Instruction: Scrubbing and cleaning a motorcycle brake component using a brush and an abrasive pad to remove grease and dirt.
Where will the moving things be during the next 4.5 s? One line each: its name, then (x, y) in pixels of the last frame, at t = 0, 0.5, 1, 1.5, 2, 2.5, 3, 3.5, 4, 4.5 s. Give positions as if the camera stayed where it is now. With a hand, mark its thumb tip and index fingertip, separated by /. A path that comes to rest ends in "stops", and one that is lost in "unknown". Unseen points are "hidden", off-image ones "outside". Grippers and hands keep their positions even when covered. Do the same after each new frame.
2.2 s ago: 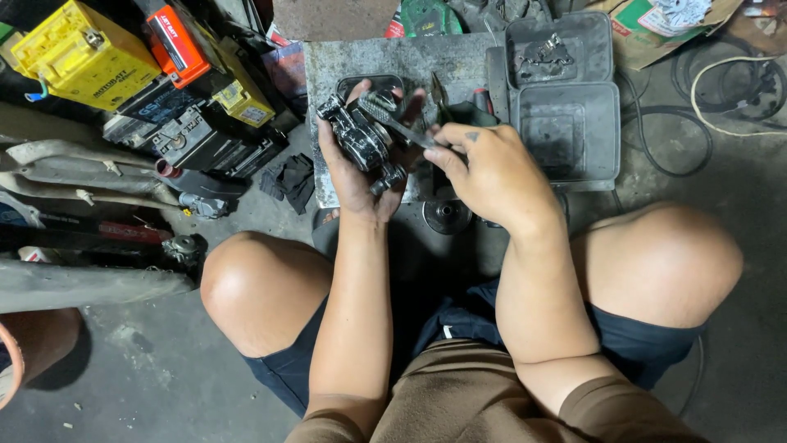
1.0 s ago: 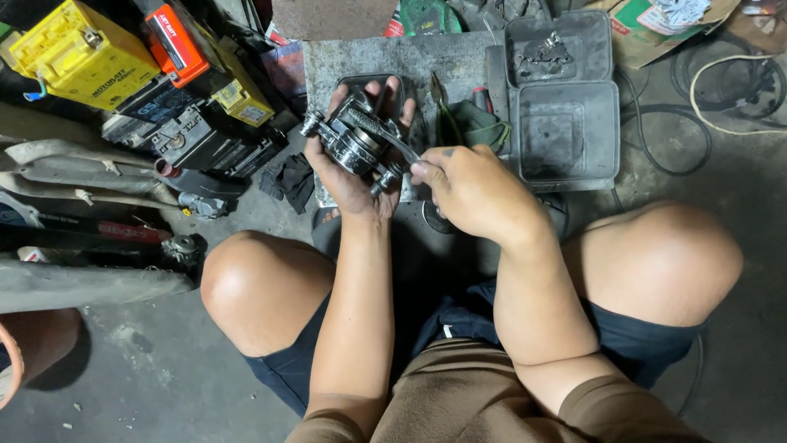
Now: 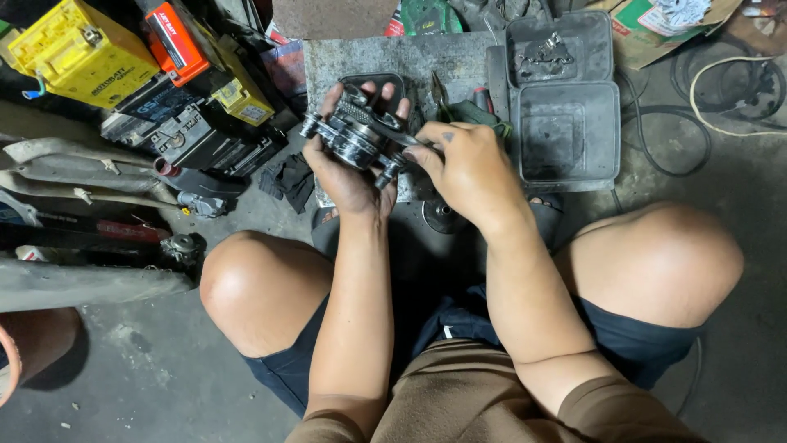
black metal brake caliper: (354, 135) (352, 132) (333, 148) (333, 150) (332, 127) (354, 93) (353, 96) (347, 96) (351, 98) (354, 97)
green-handled toothbrush: (387, 129) hidden hidden (440, 137) (424, 121) (406, 159) (404, 160) (416, 168) stops
long-nose pliers: (443, 103) (443, 103) (443, 103) (443, 103) (443, 103) (443, 103) (443, 103) (443, 103) (444, 103) (423, 100)
left hand: (324, 128)/(340, 83) (316, 127)/(332, 85) (301, 138)/(321, 91) (297, 132)/(315, 91) (287, 132)/(303, 100) (301, 108)/(302, 94) (303, 109)/(322, 107) (299, 110)/(312, 105) (302, 109)/(309, 98) (302, 105)/(316, 98)
right hand: (418, 154)/(420, 144) (433, 136)/(434, 125) (441, 153)/(430, 159) (444, 147)/(434, 151) (449, 148)/(442, 142) (430, 162)/(426, 155) (417, 174)/(420, 141) (441, 132)/(447, 122) (453, 139)/(462, 131) (433, 138)/(438, 129)

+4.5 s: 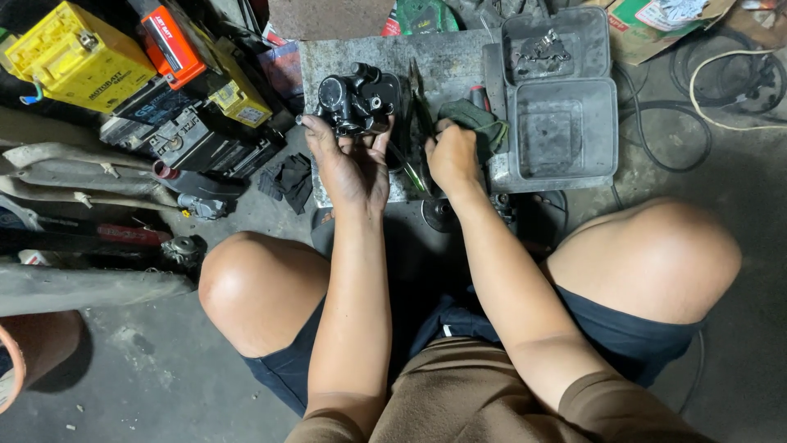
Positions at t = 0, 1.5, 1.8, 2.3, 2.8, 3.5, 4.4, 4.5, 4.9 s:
black metal brake caliper: (352, 101) (368, 99) (382, 104) (396, 130) (400, 125) (402, 133) (398, 138) (399, 138) (388, 136)
dark green abrasive pad: (477, 126) (463, 106) (482, 105) (489, 101) (422, 122) (439, 132) (438, 143) (439, 141) (420, 145)
left hand: (300, 110)/(314, 102) (319, 116)/(342, 106) (344, 114)/(351, 107) (353, 111)/(384, 97) (375, 112)/(407, 98) (370, 117)/(390, 112) (388, 126)/(383, 117) (383, 125)/(373, 119) (372, 125)/(366, 117)
right hand: (433, 141)/(438, 131) (493, 96)/(503, 91) (511, 74)/(522, 63) (508, 79)/(524, 75) (423, 153)/(418, 149) (418, 120)/(434, 105) (406, 128)/(422, 118) (406, 129)/(432, 118) (397, 155)/(396, 108)

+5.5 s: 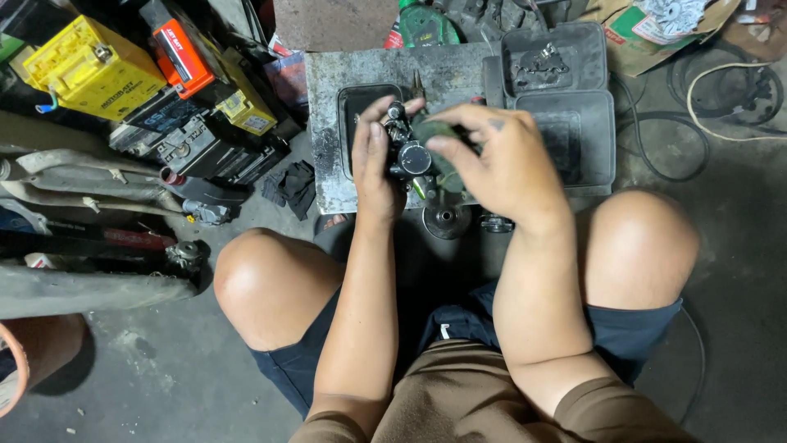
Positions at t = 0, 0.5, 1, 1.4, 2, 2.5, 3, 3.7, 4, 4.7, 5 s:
black metal brake caliper: (407, 151) (404, 161) (417, 177) (425, 184) (413, 115) (376, 123) (377, 148) (375, 151) (383, 153) (398, 166) (388, 158)
dark green abrasive pad: (444, 146) (457, 115) (445, 132) (464, 147) (467, 113) (426, 143) (429, 159) (430, 161) (434, 140) (436, 150) (424, 148)
left hand: (377, 128)/(396, 99) (362, 123)/(423, 125) (383, 125)/(424, 134) (385, 118)/(425, 146) (410, 132)/(402, 85) (331, 110)/(364, 85) (340, 123)/(390, 107) (346, 125)/(391, 109) (354, 125)/(379, 81) (410, 163)/(396, 87) (386, 142)/(370, 77)
right hand: (436, 143)/(428, 122) (468, 108)/(467, 74) (442, 143)/(438, 98) (440, 154)/(445, 119) (461, 95)/(471, 80) (415, 129)/(429, 116) (416, 162)/(412, 135) (426, 132)/(421, 114) (440, 127)/(439, 102) (419, 124)/(421, 129) (403, 174)/(400, 134)

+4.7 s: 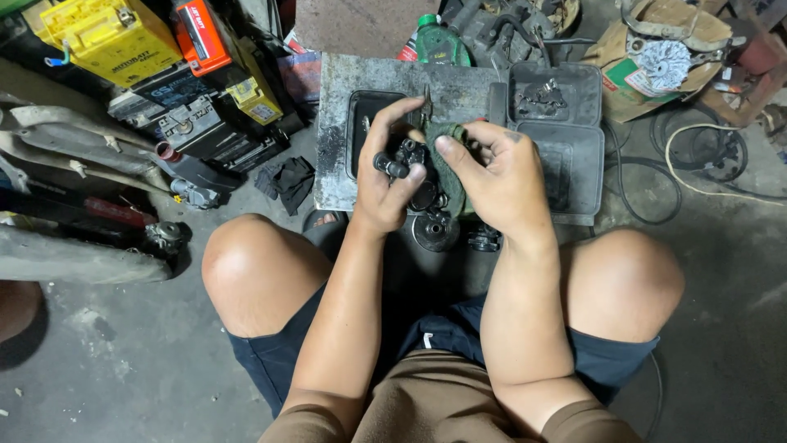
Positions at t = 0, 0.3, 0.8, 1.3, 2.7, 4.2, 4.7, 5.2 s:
black metal brake caliper: (412, 176) (403, 167) (405, 171) (404, 171) (404, 166) (425, 170) (432, 172) (404, 160)
left hand: (426, 174)/(420, 102) (405, 151)/(397, 89) (415, 161)/(405, 93) (387, 156)/(390, 90) (378, 126)/(408, 114) (407, 140)/(413, 116) (410, 146)/(420, 122) (349, 127)/(384, 111)
right hand: (436, 139)/(436, 144) (417, 184)/(419, 146) (418, 177)/(421, 139) (439, 162)/(444, 133) (424, 169)/(421, 146) (443, 149)/(435, 134) (457, 149)/(449, 132) (436, 154)/(433, 137)

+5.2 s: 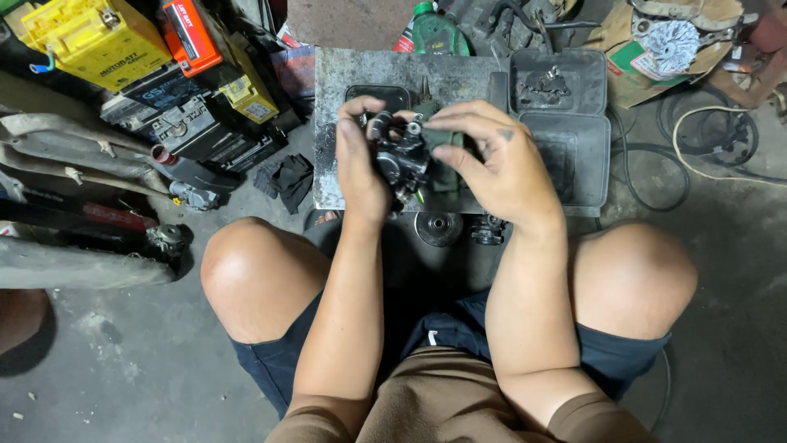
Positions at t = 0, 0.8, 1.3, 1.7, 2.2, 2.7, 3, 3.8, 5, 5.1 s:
black metal brake caliper: (398, 154) (374, 147) (373, 148) (376, 147) (381, 143) (384, 141) (386, 143) (381, 140) (376, 145) (374, 146)
dark green abrasive pad: (443, 151) (434, 166) (425, 165) (428, 165) (423, 166) (432, 175) (433, 174) (438, 172) (430, 161) (430, 162)
left hand: (338, 121)/(376, 102) (313, 111)/(353, 123) (314, 109)/(355, 116) (312, 112)/(350, 120) (306, 126)/(347, 114) (331, 126)/(351, 111) (323, 129)/(349, 115) (315, 127)/(346, 109) (309, 121)/(363, 98) (304, 119)/(360, 97)
right hand: (432, 147)/(428, 129) (435, 179)/(429, 166) (416, 178)/(414, 152) (426, 161)/(424, 140) (417, 169)/(412, 151) (416, 163)/(427, 149) (433, 166)/(432, 150) (429, 155)/(434, 137) (406, 168)/(415, 131) (414, 162)/(424, 132)

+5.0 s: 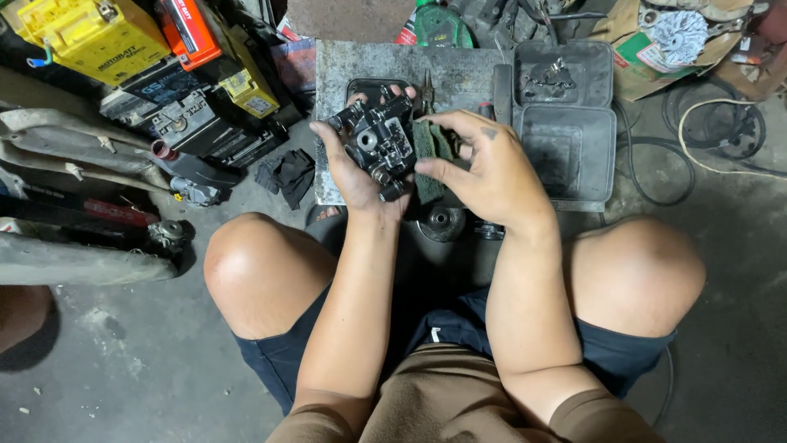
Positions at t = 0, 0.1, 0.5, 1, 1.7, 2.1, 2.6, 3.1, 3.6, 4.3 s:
black metal brake caliper: (376, 141) (374, 143) (378, 140) (369, 135) (372, 131) (376, 133) (385, 134) (398, 133) (413, 128) (457, 153)
dark green abrasive pad: (430, 158) (430, 159) (437, 157) (428, 156) (439, 185) (444, 190) (439, 155) (444, 172) (498, 143) (552, 115)
left hand: (307, 118)/(362, 94) (302, 116)/(359, 93) (304, 113)/(355, 93) (291, 122)/(343, 99) (300, 129)/(348, 100) (302, 133)/(351, 103) (320, 123)/(364, 107) (341, 122)/(371, 106) (427, 130)/(394, 96) (472, 174)/(454, 125)
right hand: (406, 165)/(415, 127) (415, 159)/(424, 128) (417, 153)/(416, 137) (413, 161)/(405, 143) (434, 164)/(424, 148) (426, 163)/(420, 155) (422, 151)/(415, 144) (429, 153)/(421, 146) (511, 118)/(505, 100) (615, 91)/(621, 75)

